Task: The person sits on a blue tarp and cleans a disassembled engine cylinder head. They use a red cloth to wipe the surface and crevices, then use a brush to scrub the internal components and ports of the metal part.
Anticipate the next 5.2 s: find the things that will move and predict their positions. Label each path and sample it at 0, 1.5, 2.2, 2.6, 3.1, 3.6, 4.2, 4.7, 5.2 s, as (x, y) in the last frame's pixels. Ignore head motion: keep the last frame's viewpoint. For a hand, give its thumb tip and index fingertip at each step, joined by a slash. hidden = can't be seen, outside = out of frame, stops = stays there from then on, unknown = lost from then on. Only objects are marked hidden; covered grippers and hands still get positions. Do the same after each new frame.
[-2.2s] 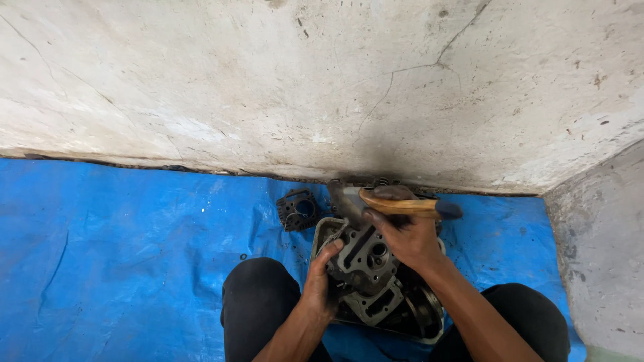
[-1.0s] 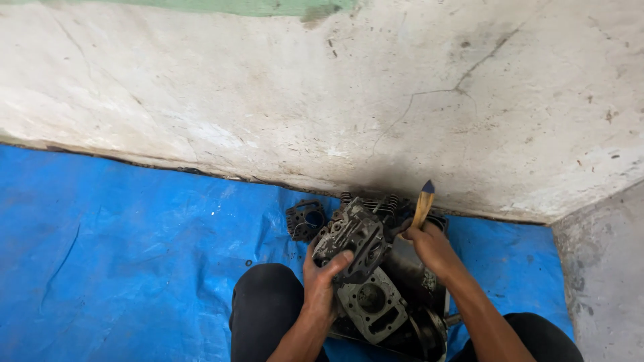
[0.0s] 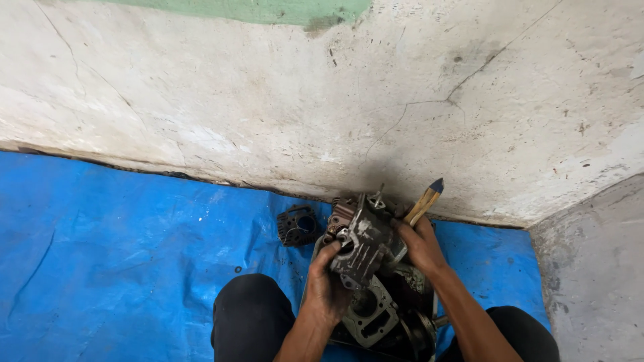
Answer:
metal engine cylinder head with rocker arms: (360, 239) (338, 227) (350, 224) (369, 222) (367, 239) (333, 217) (331, 218) (336, 224) (341, 226)
wooden-handled brush with blue tip: (416, 213) (380, 328) (419, 236) (438, 210) (442, 208) (429, 239) (429, 206) (435, 212) (465, 206)
left hand: (336, 243)/(353, 237) (320, 230)/(307, 217) (305, 230)/(318, 212) (308, 215)/(342, 207) (338, 234)/(351, 225) (308, 215)/(323, 210) (303, 216)/(315, 207) (309, 218)/(324, 211) (312, 220)/(327, 214)
right hand: (398, 221)/(396, 221) (383, 324)/(361, 312) (392, 237)/(401, 228) (416, 219)/(419, 199) (421, 215)/(418, 203) (412, 234)/(412, 224) (407, 205)/(408, 190) (412, 213)/(409, 202) (442, 203)/(439, 196)

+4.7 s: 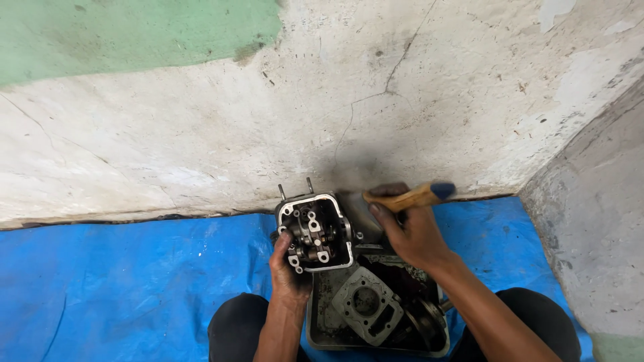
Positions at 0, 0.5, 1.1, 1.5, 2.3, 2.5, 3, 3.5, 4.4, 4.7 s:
metal engine cylinder head with rocker arms: (315, 232) (321, 234) (335, 241) (336, 244) (338, 248) (342, 250) (335, 243) (340, 248) (336, 243) (321, 235)
wooden-handled brush with blue tip: (394, 202) (421, 190) (427, 166) (417, 170) (387, 196) (384, 195) (401, 184) (385, 194) (397, 191) (443, 174)
left hand: (286, 233)/(303, 222) (291, 234)/(307, 225) (306, 242)/(317, 224) (305, 243)/(318, 224) (304, 243)/(322, 228) (310, 246)/(326, 227) (301, 238)/(320, 225) (308, 242)/(325, 229) (304, 238)/(322, 234) (287, 230)/(302, 223)
right hand: (374, 208)/(370, 198) (398, 192)/(398, 186) (414, 161)/(409, 164) (404, 170)/(403, 171) (372, 212)/(378, 220) (372, 210)/(384, 216) (379, 199)/(379, 205) (370, 207)/(390, 221) (376, 204)/(398, 221) (459, 151)/(425, 155)

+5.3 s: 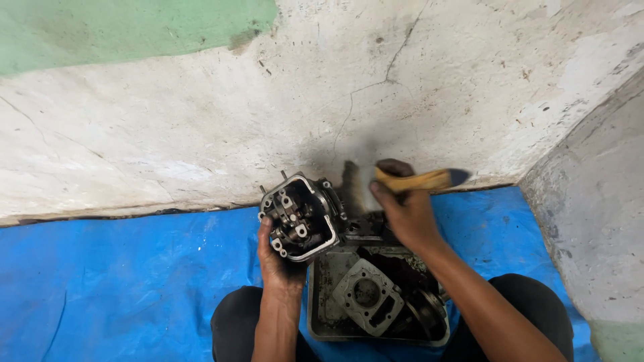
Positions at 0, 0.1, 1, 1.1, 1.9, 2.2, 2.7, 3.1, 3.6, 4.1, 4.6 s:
metal engine cylinder head with rocker arms: (301, 217) (303, 220) (302, 218) (301, 217) (311, 221) (320, 225) (323, 224) (315, 222) (299, 217) stops
wooden-handled brush with blue tip: (397, 184) (386, 190) (385, 212) (394, 195) (398, 194) (403, 188) (405, 176) (393, 195) (383, 209) (393, 198) (376, 204)
left hand: (266, 219)/(288, 208) (269, 220)/(286, 210) (268, 219)/(288, 208) (268, 219)/(288, 208) (281, 219)/(300, 211) (289, 221)/(306, 215) (295, 221)/(310, 215) (287, 220)/(299, 212) (263, 220)/(287, 207) (258, 223)/(284, 206) (263, 222)/(284, 208)
right hand: (374, 185)/(378, 168) (362, 193)/(364, 177) (366, 220)/(364, 210) (374, 198)/(373, 185) (377, 198)/(376, 185) (382, 196)/(380, 185) (381, 182)/(381, 169) (370, 203)/(373, 189) (368, 223)/(366, 209) (368, 204)/(369, 190) (361, 215)/(359, 203)

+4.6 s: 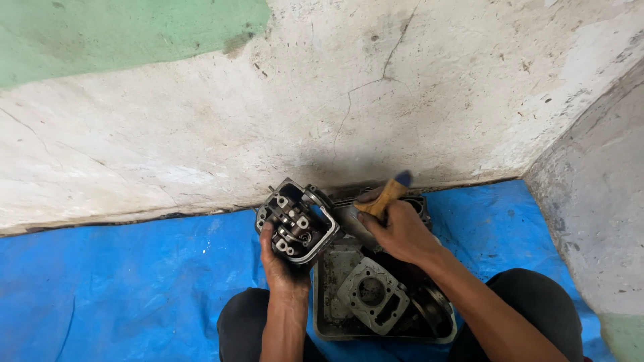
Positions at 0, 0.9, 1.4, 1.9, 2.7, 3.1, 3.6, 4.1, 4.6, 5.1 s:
metal engine cylinder head with rocker arms: (299, 222) (298, 225) (295, 224) (317, 218) (307, 229) (305, 227) (304, 229) (306, 229) stops
wooden-handled brush with blue tip: (376, 206) (384, 205) (386, 208) (378, 204) (414, 193) (381, 209) (384, 218) (387, 204) (374, 229) (390, 210)
left hand: (264, 225)/(285, 210) (264, 226)/(290, 210) (263, 227)/(290, 214) (299, 223)/(295, 211) (279, 227)/(302, 222) (274, 227)/(302, 216) (271, 230)/(298, 217) (279, 230)/(300, 218) (281, 231)/(297, 218) (288, 232)/(297, 220)
right hand: (361, 218)/(360, 205) (364, 210)/(365, 201) (370, 213)/(370, 206) (356, 229)/(357, 205) (401, 183)/(396, 171) (362, 213)/(362, 200) (365, 219)/(365, 214) (366, 202)/(364, 202) (353, 236)/(353, 234) (369, 208)/(369, 206)

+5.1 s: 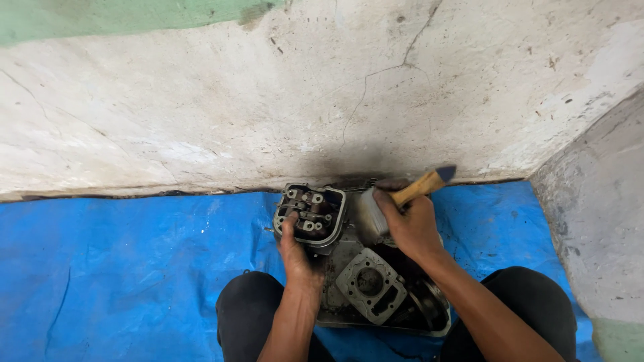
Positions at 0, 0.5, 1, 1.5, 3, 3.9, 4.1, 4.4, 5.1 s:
wooden-handled brush with blue tip: (399, 199) (383, 219) (378, 222) (398, 201) (388, 211) (394, 212) (386, 225) (389, 218) (401, 213)
left hand: (291, 216)/(300, 204) (300, 214)/(283, 211) (297, 212)/(281, 210) (293, 213)/(292, 215) (275, 215)/(299, 202) (274, 219)/(308, 207) (275, 219)/(308, 206) (278, 217)/(307, 204) (274, 216)/(301, 200)
right hand: (377, 196)/(376, 194) (366, 219)/(365, 214) (361, 227)/(361, 224) (381, 201)/(380, 199) (366, 212)/(366, 206) (371, 213)/(370, 204) (367, 231)/(366, 221) (367, 224)/(368, 215) (387, 212)/(395, 201)

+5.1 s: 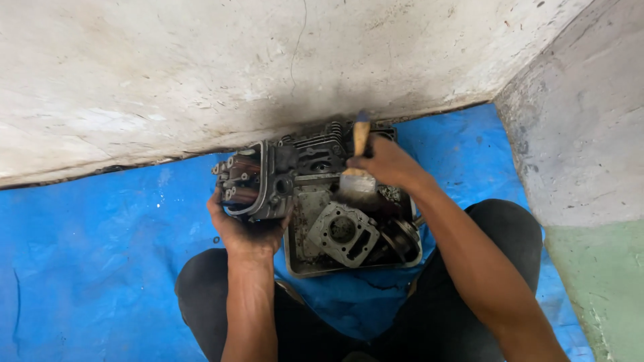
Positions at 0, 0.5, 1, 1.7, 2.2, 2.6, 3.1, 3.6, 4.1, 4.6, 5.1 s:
metal engine cylinder head with rocker arms: (256, 182) (254, 182) (256, 184) (313, 188) (309, 193) (303, 192) (313, 196) (330, 205) (333, 204) (335, 204) (324, 203)
wooden-handled brush with blue tip: (359, 163) (336, 226) (336, 226) (336, 226) (336, 226) (348, 205) (360, 183) (359, 182) stops
dark red cloth: (386, 197) (341, 189) (360, 190) (349, 179) (348, 181) (357, 189) (368, 198) (377, 205) (372, 206) (401, 211) (351, 188)
left hand: (214, 188)/(245, 165) (211, 188)/(245, 166) (212, 191)/(248, 170) (268, 184)/(309, 176) (270, 182)/(301, 175) (260, 182)/(284, 171) (270, 186)/(298, 178) (294, 192)/(319, 188) (297, 188)/(318, 191) (323, 197)/(308, 202) (316, 196)/(307, 198)
right hand: (349, 163)/(357, 149) (336, 198)/(356, 201) (361, 182)/(375, 174) (342, 158)/(335, 154) (344, 168)/(343, 156) (331, 213)/(347, 201) (370, 196)/(381, 188) (347, 174)/(366, 189) (348, 175)/(363, 185) (382, 195)/(372, 183) (355, 207)/(355, 194)

